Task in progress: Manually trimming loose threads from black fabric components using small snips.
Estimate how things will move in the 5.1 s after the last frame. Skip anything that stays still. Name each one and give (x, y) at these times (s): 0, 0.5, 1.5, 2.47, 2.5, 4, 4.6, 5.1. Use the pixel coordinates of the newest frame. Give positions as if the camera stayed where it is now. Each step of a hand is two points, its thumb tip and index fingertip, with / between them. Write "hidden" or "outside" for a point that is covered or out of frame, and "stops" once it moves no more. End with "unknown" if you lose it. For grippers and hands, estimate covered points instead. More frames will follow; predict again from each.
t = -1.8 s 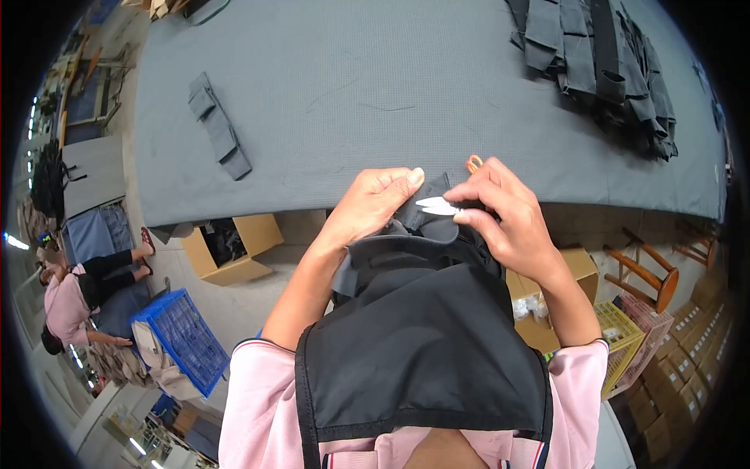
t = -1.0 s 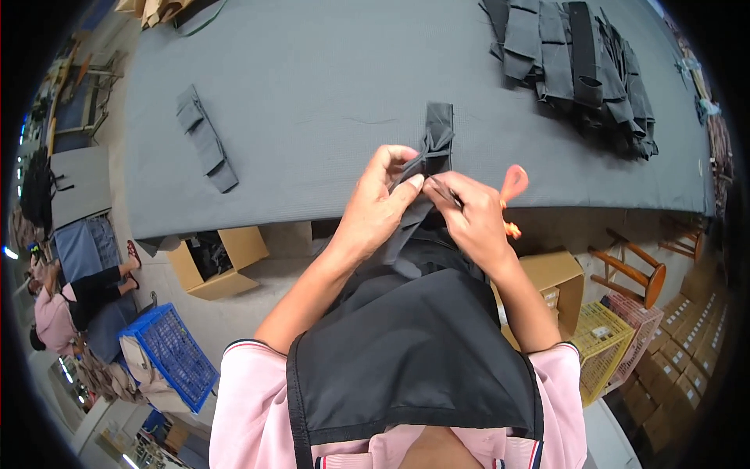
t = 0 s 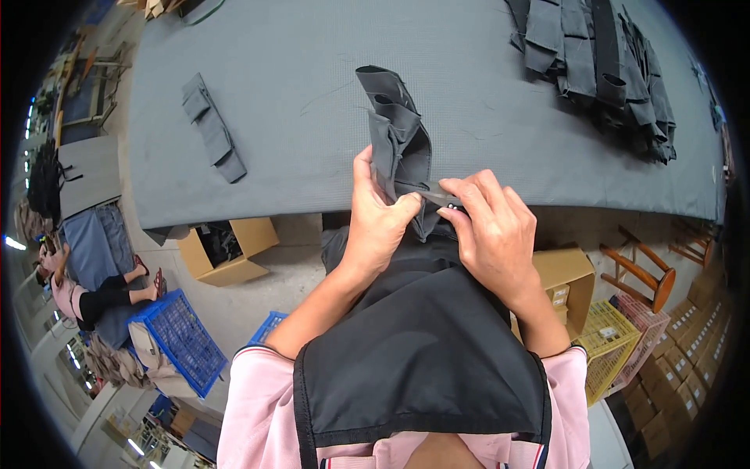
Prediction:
dark gray fabric strip with loops: (400, 150) (405, 149) (391, 138) (383, 144) (383, 144) (392, 144) (397, 151) (401, 157)
small thread snips with orange loop: (448, 202) (435, 196) (440, 207) (435, 224) (435, 224) (461, 198) (459, 194) (452, 200)
left hand: (418, 194)/(383, 146) (423, 193)/(396, 143) (373, 137)/(409, 118) (363, 137)/(396, 119) (363, 137)/(396, 119) (377, 157)/(402, 137) (383, 160)/(406, 143) (382, 162)/(405, 149)
right hand: (452, 210)/(453, 186) (453, 207)/(449, 188) (428, 216)/(441, 196) (425, 226)/(434, 210) (427, 226)/(435, 210) (448, 197)/(457, 184) (447, 200)/(460, 182) (444, 202)/(453, 188)

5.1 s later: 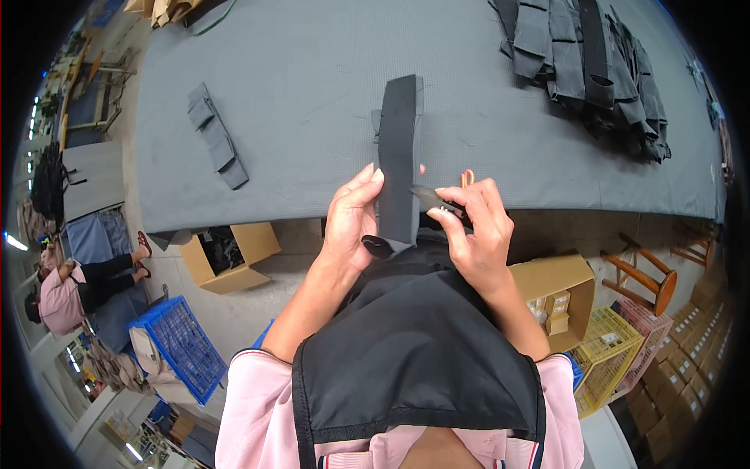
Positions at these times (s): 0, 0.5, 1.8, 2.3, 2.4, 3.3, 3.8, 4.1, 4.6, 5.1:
dark gray fabric strip with loops: (397, 164) (407, 179) (410, 181) (396, 171) (398, 171) (410, 183) (419, 191) (420, 191) (418, 215) (414, 220)
small thread snips with orange loop: (445, 205) (417, 211) (406, 218) (433, 218) (445, 255) (471, 178) (462, 175) (466, 177) (486, 174) (489, 173)
left hand: (379, 169)/(401, 157) (399, 195)/(420, 203) (401, 198)/(429, 201) (389, 176)/(404, 183) (400, 178)/(412, 180) (414, 194)/(419, 175) (427, 206)/(428, 174) (426, 206)/(429, 176) (441, 181)/(458, 163) (423, 167)/(454, 153)
right hand: (437, 207)/(446, 194) (417, 214)/(419, 196) (410, 218)/(413, 206) (412, 222)/(428, 224) (426, 253)/(438, 247) (466, 178)/(472, 164) (458, 183)/(468, 166) (465, 183)/(474, 168) (453, 171)/(460, 155) (476, 174)/(484, 157)

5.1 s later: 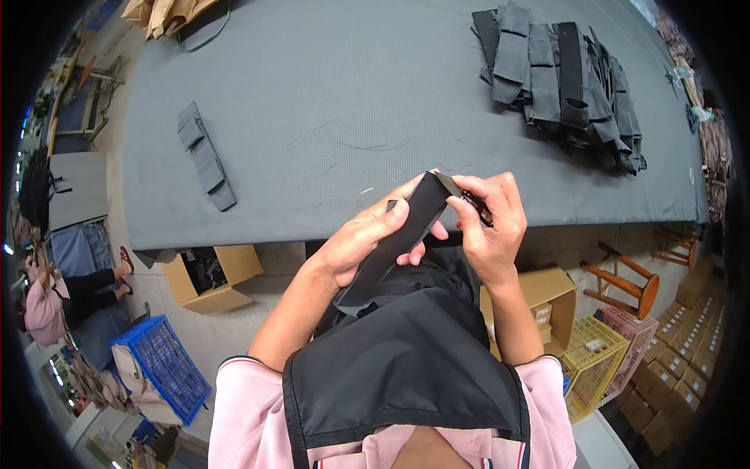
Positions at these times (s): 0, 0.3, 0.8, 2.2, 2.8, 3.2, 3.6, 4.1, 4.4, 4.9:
dark gray fabric strip with loops: (395, 243) (393, 248) (382, 259) (409, 213) (398, 220) (406, 224) (405, 228) (406, 224) (403, 227) (393, 229)
small thread snips with orange loop: (465, 197) (465, 196) (458, 213) (455, 157) (439, 206) (441, 205) (428, 208) (448, 210) (425, 249) (429, 224)
left hand: (403, 194)/(432, 178) (410, 210)/(438, 202) (414, 226)/(436, 224) (419, 204)/(429, 205) (411, 211)/(418, 207) (403, 202)/(423, 211) (411, 216)/(426, 211) (417, 221)/(415, 203) (413, 221)/(403, 210) (399, 226)/(402, 210)
right hand: (453, 198)/(460, 182) (464, 202)/(463, 182) (469, 217)/(459, 201) (433, 160)/(437, 165) (440, 209)/(447, 195) (440, 207)/(447, 195) (423, 214)/(430, 196) (421, 214)/(433, 208) (428, 238)/(424, 232) (417, 233)/(426, 208)

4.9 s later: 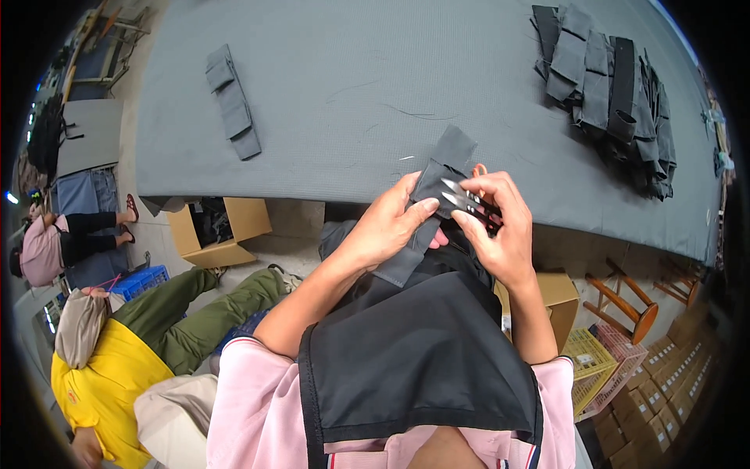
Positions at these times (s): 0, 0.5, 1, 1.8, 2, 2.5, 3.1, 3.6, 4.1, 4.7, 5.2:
dark gray fabric strip with loops: (429, 203) (428, 185) (410, 138) (389, 112) (393, 113) (399, 115) (394, 121) (399, 124) (402, 126) (408, 135) (423, 154)
small thread snips with orange loop: (471, 203) (463, 203) (446, 159) (411, 127) (418, 132) (440, 123) (452, 113) (440, 114) (442, 118) (448, 129) (454, 137)
left hand: (437, 200)/(440, 185) (431, 185)/(433, 162) (396, 132)/(413, 112) (373, 110)/(385, 86) (376, 113)/(392, 90) (393, 111)/(404, 102) (393, 117)/(401, 98) (399, 126)/(412, 107) (399, 128)/(412, 108) (404, 140)/(421, 120) (417, 161)/(426, 128)
right hand: (457, 211)/(471, 187) (460, 208)/(465, 197) (442, 164)/(453, 150) (410, 135)/(418, 117) (415, 139)/(423, 119) (408, 125)/(413, 121) (447, 120)/(453, 100) (442, 124)/(446, 98) (443, 128)/(449, 101) (449, 138)/(456, 112) (460, 147)/(464, 120)

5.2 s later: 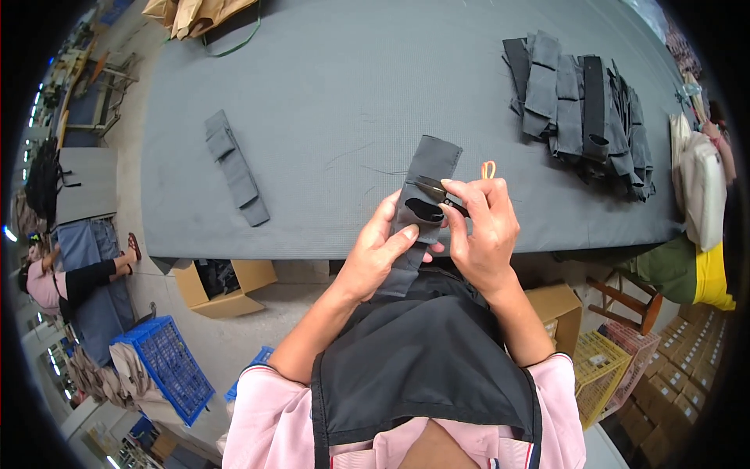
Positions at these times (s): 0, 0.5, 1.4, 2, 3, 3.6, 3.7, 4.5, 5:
dark gray fabric strip with loops: (420, 215) (434, 223) (434, 225) (420, 206) (401, 164) (402, 160) (398, 158) (391, 145) (388, 142)
small thread snips with orange loop: (445, 198) (451, 207) (453, 217) (486, 162) (438, 249) (454, 222) (445, 212) (421, 195) (461, 194)
left hand: (416, 224)/(420, 189) (430, 236)/(429, 196) (429, 243)/(429, 208) (418, 188)/(433, 180) (383, 136)/(402, 138) (383, 135)/(405, 136) (383, 133)/(406, 133) (379, 112)/(395, 122) (371, 113)/(394, 121)
right hand: (451, 204)/(453, 183) (460, 220)/(454, 195) (455, 224)/(452, 204) (476, 170)/(484, 151) (432, 254)/(441, 240) (428, 229)/(437, 201) (418, 223)/(421, 209) (418, 193)/(415, 184) (449, 197)/(460, 174)

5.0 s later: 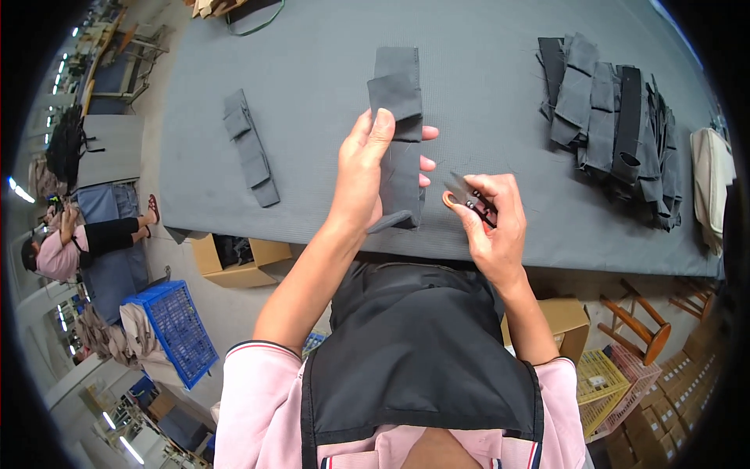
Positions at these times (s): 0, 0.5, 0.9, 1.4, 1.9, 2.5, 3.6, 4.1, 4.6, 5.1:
dark gray fabric strip with loops: (400, 137) (384, 151) (392, 155) (395, 160) (395, 161) (400, 168) (398, 184) (399, 192) (406, 197) (411, 193)
small thread snips with orange loop: (473, 199) (437, 216) (436, 221) (442, 230) (443, 233) (442, 233) (453, 247) (425, 262) (429, 257) (439, 251)
left hand: (381, 105)/(409, 115) (353, 122)/(395, 131) (365, 127)/(396, 137) (370, 132)/(399, 140) (372, 133)/(399, 141) (380, 139)/(404, 148) (362, 162)/(406, 166) (379, 171)/(400, 164) (374, 173)/(410, 166) (375, 169)/(422, 170)
right hand: (460, 200)/(474, 178) (428, 224)/(431, 198) (435, 226)/(438, 206) (446, 237)/(446, 219) (450, 237)/(448, 223) (453, 241)/(449, 226) (441, 249)/(446, 232) (434, 262)/(435, 249) (427, 262)/(435, 248) (430, 255)/(443, 235)

